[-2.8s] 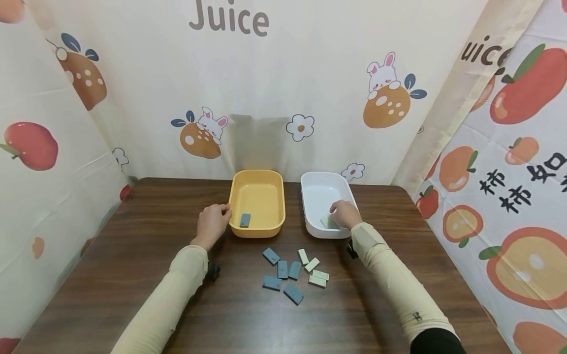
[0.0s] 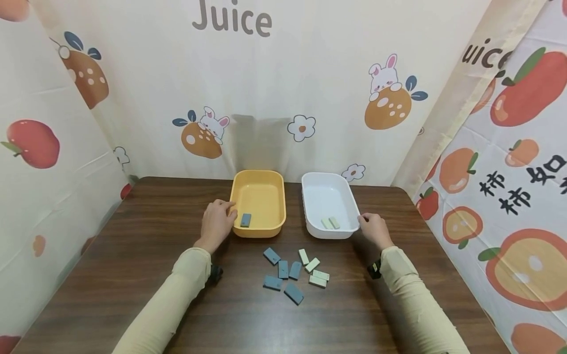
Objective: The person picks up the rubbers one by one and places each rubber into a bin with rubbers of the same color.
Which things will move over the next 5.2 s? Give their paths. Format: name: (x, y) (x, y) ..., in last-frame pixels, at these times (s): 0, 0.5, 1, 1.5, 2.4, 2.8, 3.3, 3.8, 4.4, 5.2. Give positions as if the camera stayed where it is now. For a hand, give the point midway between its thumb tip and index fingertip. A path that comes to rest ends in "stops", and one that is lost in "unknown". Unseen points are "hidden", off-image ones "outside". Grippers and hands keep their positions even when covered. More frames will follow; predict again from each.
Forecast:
blue-gray rubber: (272, 256) (272, 256) (272, 256) (272, 256) (273, 255) (272, 256) (272, 255) (271, 245) (265, 227) (255, 212)
left hand: (234, 208) (248, 213) (266, 230) (275, 251) (276, 261) (273, 262) (277, 260) (275, 251) (269, 231) (259, 213)

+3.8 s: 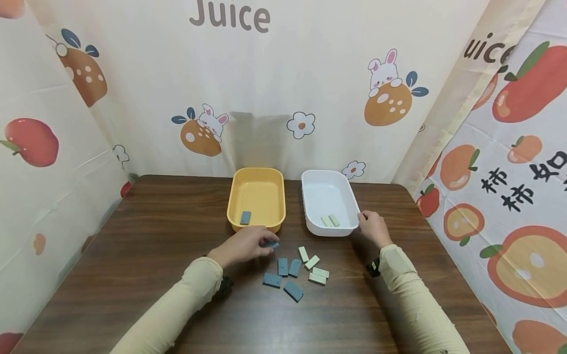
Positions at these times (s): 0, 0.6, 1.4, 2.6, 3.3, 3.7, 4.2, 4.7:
blue-gray rubber: (270, 243) (264, 225) (255, 210) (255, 214) hidden hidden (254, 220) (254, 220)
left hand: (274, 249) (268, 229) (258, 211) (253, 217) (254, 221) (257, 214) (254, 209) (251, 206)

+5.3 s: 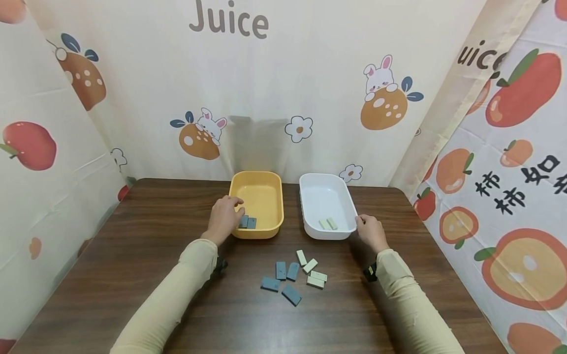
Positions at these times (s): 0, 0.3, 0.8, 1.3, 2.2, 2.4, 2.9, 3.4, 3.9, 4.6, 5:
left hand: (242, 207) (237, 207) (229, 207) stops
right hand: (358, 219) (358, 219) (358, 219) (358, 219) (362, 218) (362, 218) (357, 214) (346, 215) (333, 218) (318, 227) (310, 236)

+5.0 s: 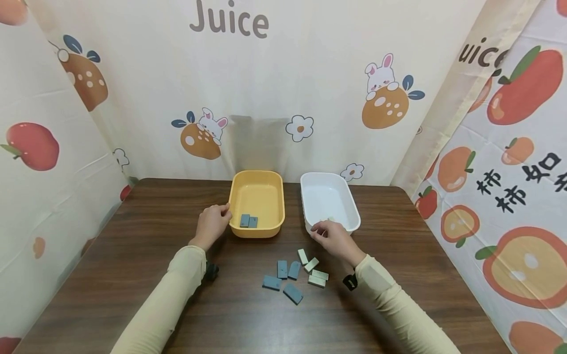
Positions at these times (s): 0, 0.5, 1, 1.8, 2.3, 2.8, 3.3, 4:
pale green rubber: (303, 257) (303, 257) (303, 257) (300, 256) (300, 253) (304, 241) (314, 223) (317, 215)
right hand: (312, 236) (303, 246) (298, 253) (295, 257) (297, 253) (301, 241) (312, 223) (316, 215)

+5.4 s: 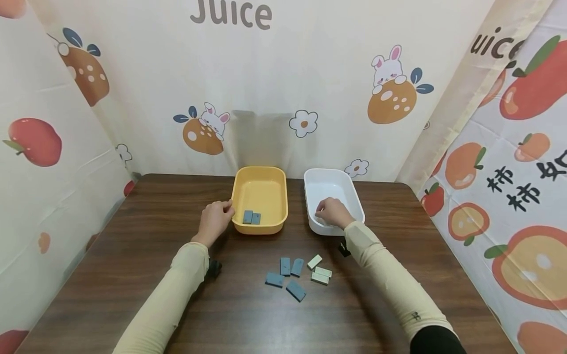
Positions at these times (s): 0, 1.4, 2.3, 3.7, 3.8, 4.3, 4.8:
left hand: (231, 205) (231, 205) (231, 205) (231, 204) (232, 204) (238, 205) (250, 208)
right hand: (317, 216) (355, 208) (365, 213) (364, 218) stops

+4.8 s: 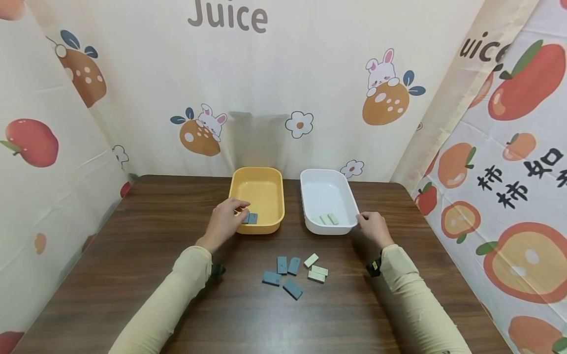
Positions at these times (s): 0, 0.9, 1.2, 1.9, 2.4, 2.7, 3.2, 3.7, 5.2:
blue-gray rubber: (282, 265) (282, 265) (282, 265) (282, 265) (283, 263) (283, 261) (282, 258) (281, 248) (265, 215)
left hand: (247, 208) (276, 235) (284, 246) (289, 267) (287, 267) (285, 268) (286, 264) (287, 250) (271, 217)

